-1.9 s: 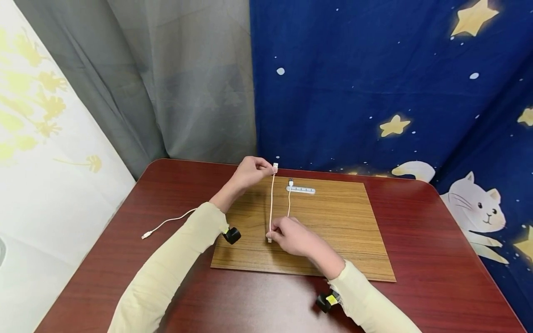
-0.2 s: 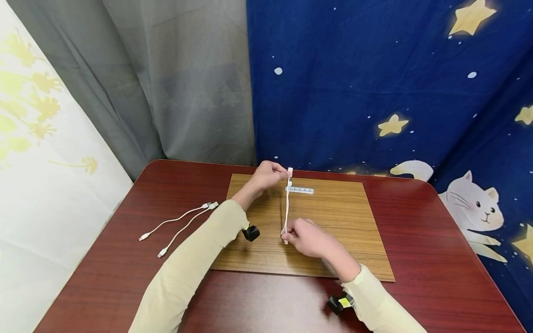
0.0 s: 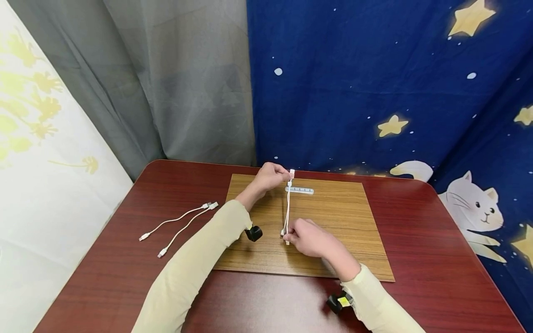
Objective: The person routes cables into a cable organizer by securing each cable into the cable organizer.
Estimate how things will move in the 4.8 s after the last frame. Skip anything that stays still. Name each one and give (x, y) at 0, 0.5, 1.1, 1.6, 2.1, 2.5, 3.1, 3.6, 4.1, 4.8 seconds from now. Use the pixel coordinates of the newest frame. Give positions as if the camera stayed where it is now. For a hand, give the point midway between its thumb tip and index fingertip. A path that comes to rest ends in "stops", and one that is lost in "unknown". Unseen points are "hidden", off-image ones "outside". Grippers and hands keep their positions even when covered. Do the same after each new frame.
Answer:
right hand: (281, 241) (285, 238) (288, 236) (289, 234) (292, 234) (292, 233) (297, 233) (295, 236) (289, 235) (288, 234)

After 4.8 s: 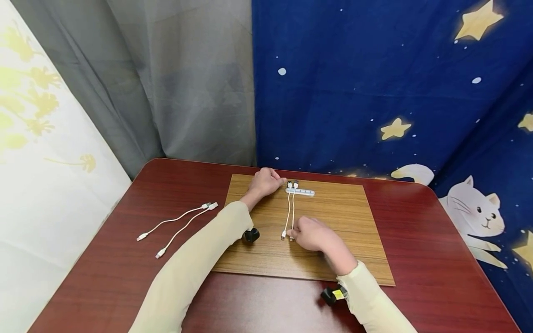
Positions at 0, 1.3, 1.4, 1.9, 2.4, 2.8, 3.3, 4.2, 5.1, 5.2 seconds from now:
left hand: (277, 181) (247, 185) (246, 186) (236, 187) (221, 195) (207, 203) (201, 208) (204, 209) (204, 194) (203, 193)
right hand: (289, 237) (276, 232) (275, 232) (269, 232) (261, 234) (260, 234) (251, 235) (237, 236) stops

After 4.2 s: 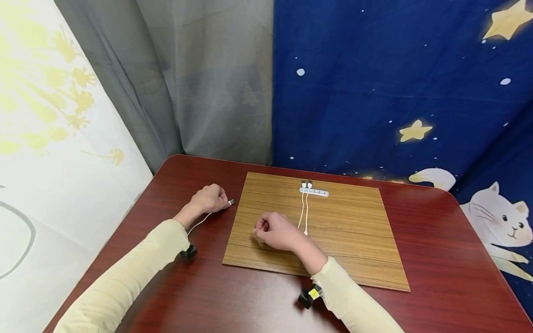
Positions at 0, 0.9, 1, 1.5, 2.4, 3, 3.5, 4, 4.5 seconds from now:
white USB cable: (199, 223) (205, 214) (205, 212) (205, 209) (208, 200) (211, 194) stops
left hand: (220, 205) (220, 191) (219, 189) (217, 182) (213, 173) (215, 168) stops
right hand: (251, 233) (248, 232) (248, 232) (249, 231) (246, 225) (240, 224) (228, 221) (212, 218) (208, 223)

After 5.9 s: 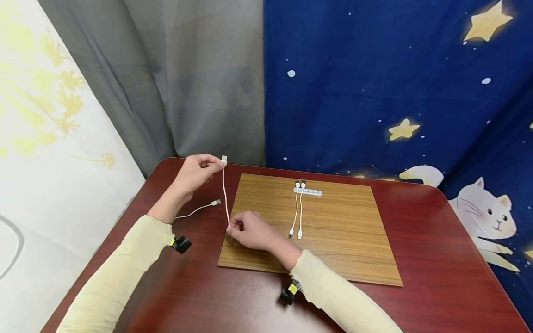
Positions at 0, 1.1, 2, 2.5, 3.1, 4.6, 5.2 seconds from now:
white USB cable: (226, 196) (241, 194) (258, 193) (265, 193) (275, 194) (294, 203) (301, 204)
left hand: (218, 166) (236, 163) (254, 162) (261, 162) (272, 164) (292, 177) (298, 178)
right hand: (226, 233) (238, 231) (254, 231) (261, 230) (271, 231) (291, 238) (298, 238)

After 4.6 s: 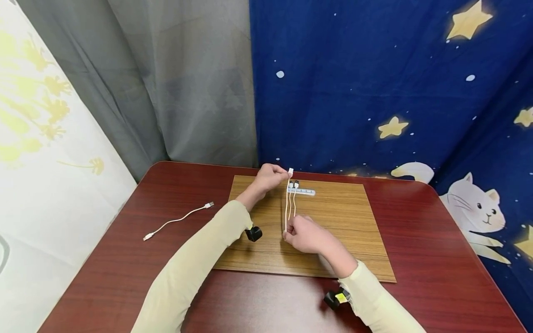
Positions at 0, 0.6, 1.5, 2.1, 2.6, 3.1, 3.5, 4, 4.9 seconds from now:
white USB cable: (286, 203) (294, 203) (299, 205) (303, 207) (306, 208) (302, 207) stops
left hand: (284, 177) (290, 178) (295, 182) (297, 185) (297, 185) (296, 186) (296, 186) (296, 187) (293, 181)
right hand: (283, 238) (291, 238) (300, 234) (305, 233) (307, 234) (302, 237) (302, 238) (299, 236) (297, 231)

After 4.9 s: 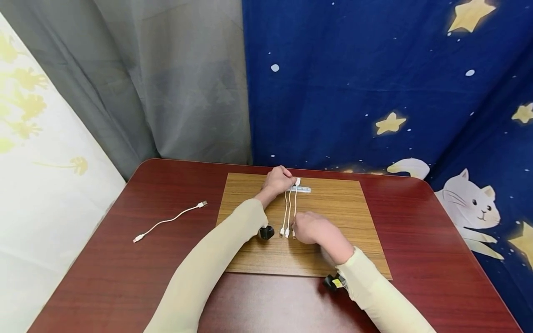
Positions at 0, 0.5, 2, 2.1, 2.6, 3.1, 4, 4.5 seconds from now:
left hand: (289, 179) (277, 182) (240, 182) (237, 182) (223, 186) (211, 192) (198, 203) (196, 206)
right hand: (293, 231) (292, 223) (268, 227) (267, 227) (260, 230) (255, 232) (246, 234) (245, 234)

